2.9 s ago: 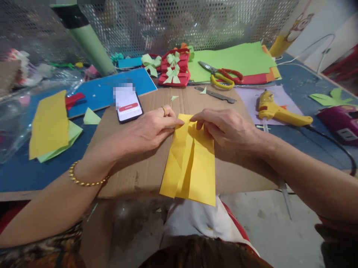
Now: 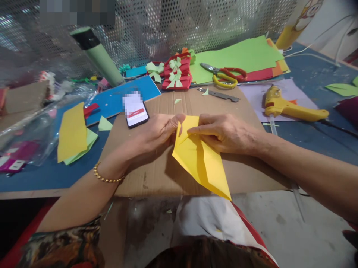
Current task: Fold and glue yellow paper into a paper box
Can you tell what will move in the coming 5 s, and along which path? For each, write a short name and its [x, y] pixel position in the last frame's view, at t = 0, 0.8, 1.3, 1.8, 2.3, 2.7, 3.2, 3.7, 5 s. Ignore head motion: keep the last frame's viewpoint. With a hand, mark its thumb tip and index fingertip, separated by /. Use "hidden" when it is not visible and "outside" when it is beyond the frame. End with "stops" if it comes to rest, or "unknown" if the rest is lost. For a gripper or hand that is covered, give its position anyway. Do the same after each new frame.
folded yellow paper: [199, 156] [197, 154] [196, 158] [198, 163] [201, 161] [202, 160] [197, 161] [199, 168] [206, 176]
left hand: [190, 116]/[175, 138] [182, 112]/[179, 139] [184, 114]/[185, 140] [194, 135]/[193, 142] [206, 169]/[189, 154] [212, 181]/[191, 156] [179, 122]/[176, 131] [184, 137]/[165, 141] [191, 138]/[181, 148]
right hand: [200, 133]/[188, 136] [200, 130]/[186, 125] [201, 130]/[192, 133] [210, 126]/[208, 133] [211, 135]/[211, 142] [204, 132]/[206, 139] [205, 135]/[205, 142] [203, 143]/[207, 147] [194, 136]/[193, 133]

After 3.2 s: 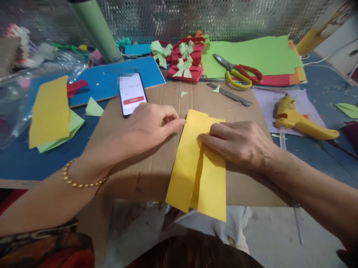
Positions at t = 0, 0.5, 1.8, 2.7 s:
folded yellow paper: [199, 165] [201, 174] [206, 183] [206, 180]
left hand: [186, 120]/[179, 128] [187, 137]/[167, 140] [195, 139]/[183, 149] [187, 142]/[178, 145]
right hand: [211, 138]/[207, 145] [208, 147]/[209, 151] [198, 138]/[197, 134] [204, 145]/[197, 147]

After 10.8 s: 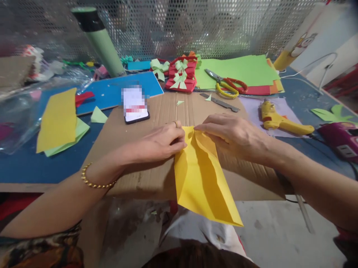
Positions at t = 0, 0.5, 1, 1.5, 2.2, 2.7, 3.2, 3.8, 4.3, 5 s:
folded yellow paper: [201, 176] [203, 177] [203, 176] [202, 176] [202, 176] [200, 175] [202, 173] [210, 174] [214, 171] [215, 174]
left hand: [187, 142]/[177, 147] [187, 143]/[177, 148] [187, 142]/[178, 148] [188, 141]/[178, 147] [187, 142]/[178, 146] [187, 142]/[177, 146] [187, 141]/[175, 147] [187, 142]/[178, 147] [186, 144]/[186, 143] [189, 143]/[198, 140]
right hand: [206, 133]/[196, 138] [202, 138]/[195, 140] [203, 133]/[190, 133] [214, 133]/[201, 135] [212, 136]/[202, 142] [208, 136]/[198, 138] [237, 147]/[218, 155] [225, 160]/[212, 163] [230, 157]/[217, 154] [227, 156]/[216, 162]

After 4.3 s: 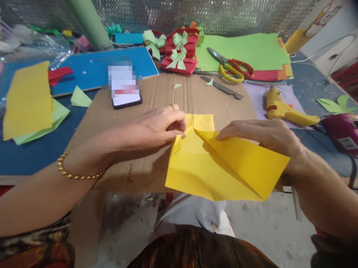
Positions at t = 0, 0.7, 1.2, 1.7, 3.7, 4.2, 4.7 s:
folded yellow paper: [213, 162] [213, 166] [207, 166] [210, 164] [210, 152] [212, 155] [210, 146]
left hand: [183, 133]/[182, 133] [186, 132]/[195, 129] [185, 133]/[195, 132] [195, 135]/[200, 132] unknown
right hand: [232, 148]/[217, 145] [228, 147]/[215, 153] [230, 144]/[214, 149] unknown

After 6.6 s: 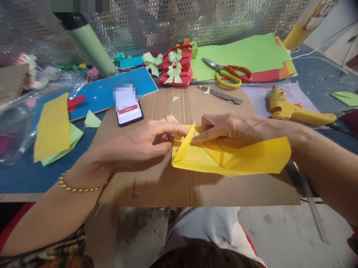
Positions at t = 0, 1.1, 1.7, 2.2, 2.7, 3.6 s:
folded yellow paper: [215, 155] [203, 159] [207, 163] [208, 170] [211, 173] [211, 174]
left hand: [178, 144]/[186, 148] [172, 152]/[172, 165] [174, 149]/[173, 164] [175, 152]/[179, 164] [176, 153]/[194, 153] [173, 158]/[190, 171]

